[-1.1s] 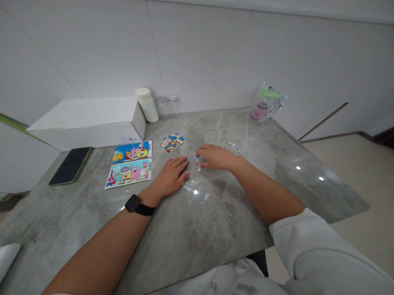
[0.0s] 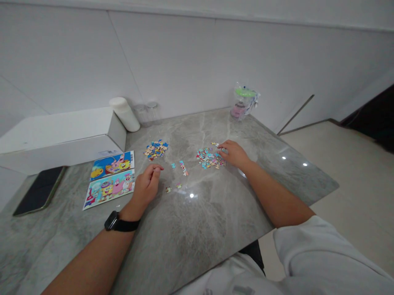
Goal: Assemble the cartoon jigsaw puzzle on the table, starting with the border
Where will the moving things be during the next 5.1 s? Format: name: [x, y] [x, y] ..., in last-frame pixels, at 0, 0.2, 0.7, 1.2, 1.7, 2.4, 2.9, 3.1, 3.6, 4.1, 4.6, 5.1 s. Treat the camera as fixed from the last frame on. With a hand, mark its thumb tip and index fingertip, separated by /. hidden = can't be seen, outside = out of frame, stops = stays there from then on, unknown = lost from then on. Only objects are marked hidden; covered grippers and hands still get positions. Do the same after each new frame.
light blue puzzle piece: hidden [216, 154] [215, 149] [169, 155] [164, 168] [162, 166] [162, 165] [162, 166] [165, 166] [174, 165] stops
left hand: [158, 169]/[162, 171] [159, 170]/[163, 172] [158, 168]/[164, 172] [155, 165]/[157, 169] [162, 170]/[162, 172] [159, 167]/[160, 172] [159, 167]/[160, 172] [159, 168]/[160, 172] [162, 168]/[163, 173] [173, 176]/[174, 168] stops
right hand: [219, 152]/[217, 149] [217, 155]/[216, 152] [215, 152]/[217, 152] [168, 154]/[169, 152] [166, 169]/[162, 165] [166, 166]/[167, 169] [177, 141]/[177, 142] [167, 167]/[164, 161] [169, 168]/[168, 169] [180, 164]/[177, 164] stops

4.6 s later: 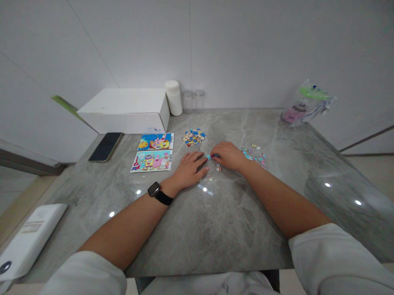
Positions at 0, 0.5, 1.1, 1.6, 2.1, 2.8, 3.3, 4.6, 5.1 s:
left hand: [208, 169]/[209, 160] [208, 169]/[210, 160] [208, 169]/[210, 160] [208, 169]/[209, 160] [208, 169]/[209, 160] [208, 170]/[209, 159] [208, 169]/[209, 159] [195, 156]/[197, 148] [198, 158]/[200, 152]
right hand: [214, 158]/[211, 158] [215, 158]/[212, 158] [218, 154]/[215, 154] [218, 156]/[215, 157] [218, 157]/[214, 158] [219, 156]/[214, 157] [218, 156]/[214, 156] [253, 155]/[251, 153] [252, 157]/[250, 157]

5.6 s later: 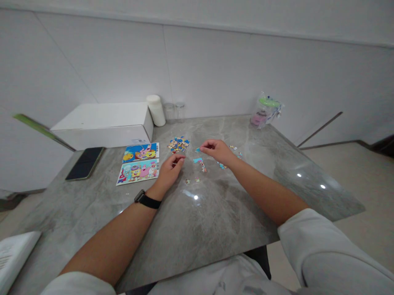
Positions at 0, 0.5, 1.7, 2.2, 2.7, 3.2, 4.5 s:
light blue puzzle piece: [198, 150] [184, 157] [184, 159] [185, 159] [185, 160] [181, 163] hidden
left hand: [183, 160]/[185, 159] [182, 159]/[182, 160] [182, 159]/[181, 163] [178, 157]/[181, 162] [183, 164]/[184, 159] [180, 166]/[180, 162] [182, 160]/[180, 165]
right hand: [198, 150]/[201, 151] [186, 157]/[188, 159] [187, 158]/[188, 161] [187, 158]/[188, 161] [186, 158]/[189, 161] [194, 146]/[193, 150] [211, 125]/[209, 126]

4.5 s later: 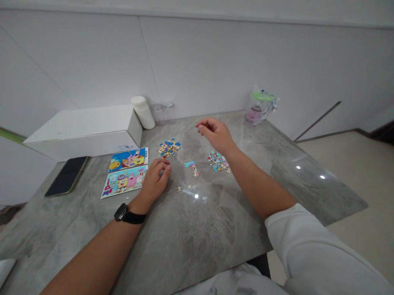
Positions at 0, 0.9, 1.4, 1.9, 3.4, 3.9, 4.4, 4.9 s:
blue, white and red puzzle piece: hidden [209, 152] [210, 151] [190, 152] [175, 168] [175, 167] [167, 160] [158, 171]
left hand: [170, 167]/[169, 172] [164, 164]/[167, 160] [164, 165]/[168, 161] [169, 167]/[172, 165] [171, 168]/[171, 174] [174, 171]/[174, 166] [166, 164]/[166, 161] [158, 173]/[159, 171]
right hand: [198, 128]/[196, 128] [212, 154]/[208, 150] [212, 153]/[212, 152] [190, 156]/[193, 153] [171, 169]/[178, 169] [172, 168]/[178, 169] [182, 157]/[182, 154] [192, 152]/[190, 149]

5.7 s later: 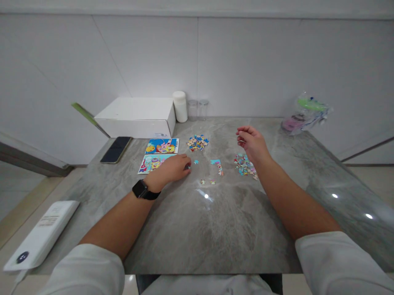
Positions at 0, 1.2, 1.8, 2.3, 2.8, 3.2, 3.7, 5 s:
red and white puzzle piece: hidden [234, 162] [234, 161] [227, 159] [209, 167] [207, 164] [206, 163] [187, 152]
left hand: [189, 170]/[190, 167] [200, 168]/[191, 175] [200, 168]/[192, 173] [200, 169]/[193, 174] [206, 170]/[204, 171] [205, 167]/[203, 170] [204, 167]/[203, 169] [186, 155]/[186, 150]
right hand: [238, 133]/[238, 131] [236, 163]/[235, 160] [236, 164]/[235, 162] [230, 161]/[226, 159] [209, 168]/[208, 162] [206, 163]/[206, 158] [207, 161]/[207, 157] [224, 146]/[222, 145]

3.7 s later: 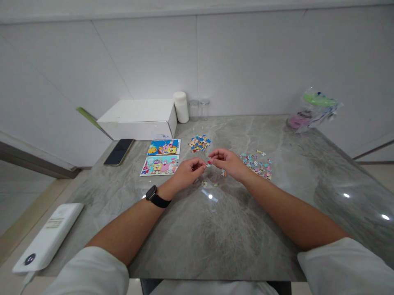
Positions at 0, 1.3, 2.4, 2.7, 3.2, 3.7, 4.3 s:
red and white puzzle piece: [208, 164] [187, 152] [196, 180] stops
left hand: [206, 168]/[205, 170] [187, 157]/[187, 152] [195, 185]/[196, 181] [196, 181]/[194, 181] [187, 176]/[185, 186] stops
right hand: [208, 162]/[209, 158] [226, 146]/[224, 145] [226, 180]/[222, 181] [239, 168]/[234, 168] [269, 154]/[265, 153] [255, 164]/[255, 162] [262, 159]/[260, 158]

